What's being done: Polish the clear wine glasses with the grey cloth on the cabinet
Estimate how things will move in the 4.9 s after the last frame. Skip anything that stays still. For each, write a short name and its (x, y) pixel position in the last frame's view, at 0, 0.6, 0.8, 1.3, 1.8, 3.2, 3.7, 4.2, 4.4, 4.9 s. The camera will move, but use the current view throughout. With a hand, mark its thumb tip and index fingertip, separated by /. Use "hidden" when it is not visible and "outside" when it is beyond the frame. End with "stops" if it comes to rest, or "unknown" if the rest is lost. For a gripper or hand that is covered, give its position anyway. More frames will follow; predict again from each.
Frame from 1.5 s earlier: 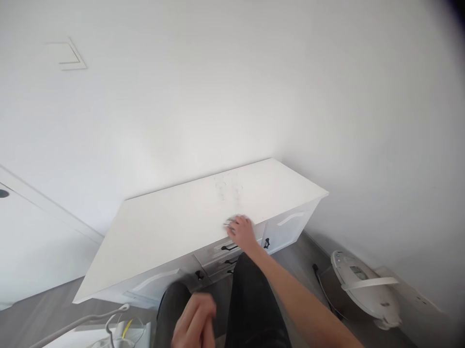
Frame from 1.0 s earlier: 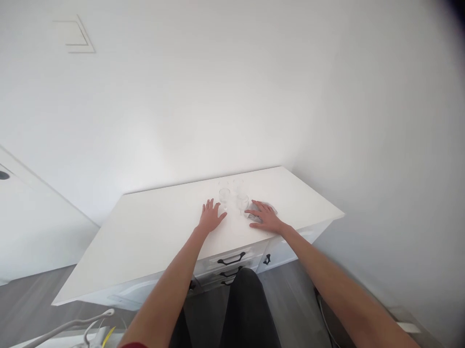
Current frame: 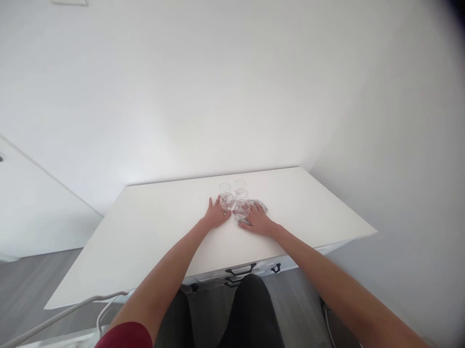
grey cloth: (251, 210) (180, 228) (170, 231) (196, 230) (206, 220) (215, 224) (211, 227) (215, 228) (233, 222) (221, 221)
clear wine glass: hidden hidden hidden hidden (143, 247) (205, 224) (204, 226) (207, 226) (211, 225) (213, 223)
pair of clear wine glasses: (227, 193) (140, 221) (127, 224) (131, 225) (124, 230) stops
left hand: (231, 211)/(234, 201) (155, 237)/(158, 224) (143, 239)/(146, 224) (144, 240)/(145, 228) (132, 266)/(132, 253) (209, 232)/(206, 221) (209, 231)/(207, 221) (211, 234)/(209, 221) (211, 231)/(207, 220) (206, 227)/(206, 233)
right hand: (239, 224)/(234, 211) (160, 252)/(159, 236) (152, 255)/(150, 232) (195, 241)/(189, 232) (204, 228)/(204, 224) (218, 222)/(216, 219) (216, 223)/(212, 219) (218, 228)/(215, 223) (230, 219)/(230, 218) (237, 214)/(220, 216)

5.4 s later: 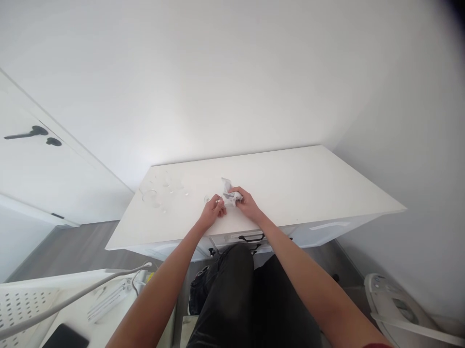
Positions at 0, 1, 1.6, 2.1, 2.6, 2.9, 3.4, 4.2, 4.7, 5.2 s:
grey cloth: (230, 194) (231, 195) (220, 212) (203, 254) (191, 258) (191, 280) (169, 319) (195, 270) (206, 255) (213, 256)
clear wine glass: (226, 199) (225, 198) (217, 215) (208, 246) (199, 253) (188, 248) (169, 263) (172, 273) (194, 204) (235, 187)
left hand: (223, 200)/(222, 205) (216, 203)/(219, 201) (200, 221)/(206, 237) (192, 256)/(191, 264) (195, 260)/(202, 261) (163, 264)/(173, 237) (170, 266)/(184, 269) (184, 284)/(175, 265) (202, 209)/(198, 201) (242, 188)/(232, 180)
right hand: (233, 202)/(229, 194) (231, 200)/(227, 197) (220, 215)/(216, 200) (202, 248)/(199, 242) (181, 267)/(187, 251) (188, 272)/(188, 262) (161, 311)/(161, 293) (181, 272)/(183, 268) (204, 251)/(207, 245) (210, 252)/(212, 244)

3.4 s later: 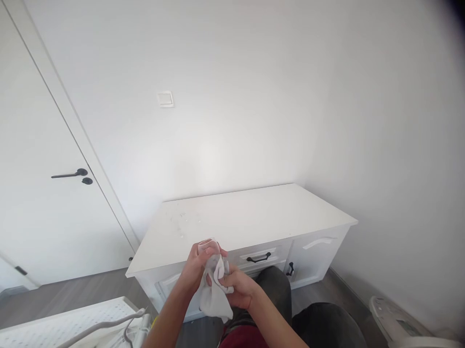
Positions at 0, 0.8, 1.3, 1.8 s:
grey cloth: (216, 290) (227, 259) (228, 262) (232, 267)
clear wine glass: (209, 254) (210, 264) (217, 217) (241, 210)
left hand: (216, 245)/(221, 255) (224, 262)/(214, 253) (226, 217)/(221, 214) (247, 209)/(239, 204)
right hand: (213, 278)/(205, 277) (219, 259)/(217, 260) (227, 255)/(226, 257) (230, 260)/(228, 259)

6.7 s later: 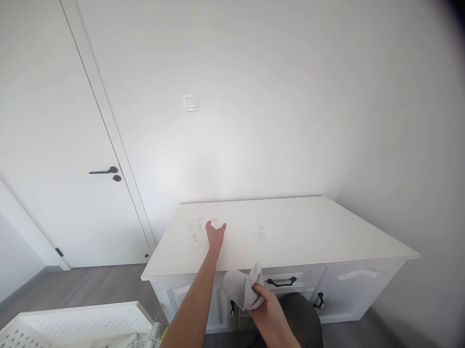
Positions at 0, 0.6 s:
grey cloth: (244, 287) (265, 271)
clear wine glass: (216, 223) (231, 239)
left hand: (224, 223)/(212, 220) (235, 245)/(229, 235)
right hand: (255, 282)/(251, 277) (267, 270)/(272, 264)

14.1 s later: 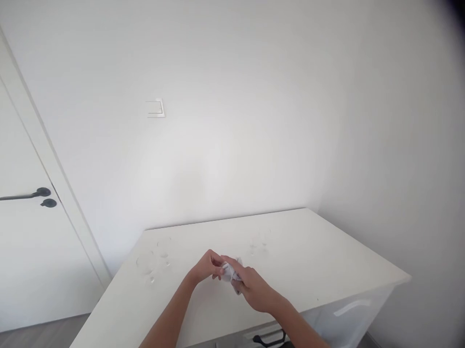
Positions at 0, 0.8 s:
grey cloth: (232, 274) (227, 241)
clear wine glass: (226, 271) (220, 245)
left hand: (227, 270)/(225, 275) (220, 248)/(216, 248)
right hand: (236, 281)/(223, 258) (226, 244)/(225, 238)

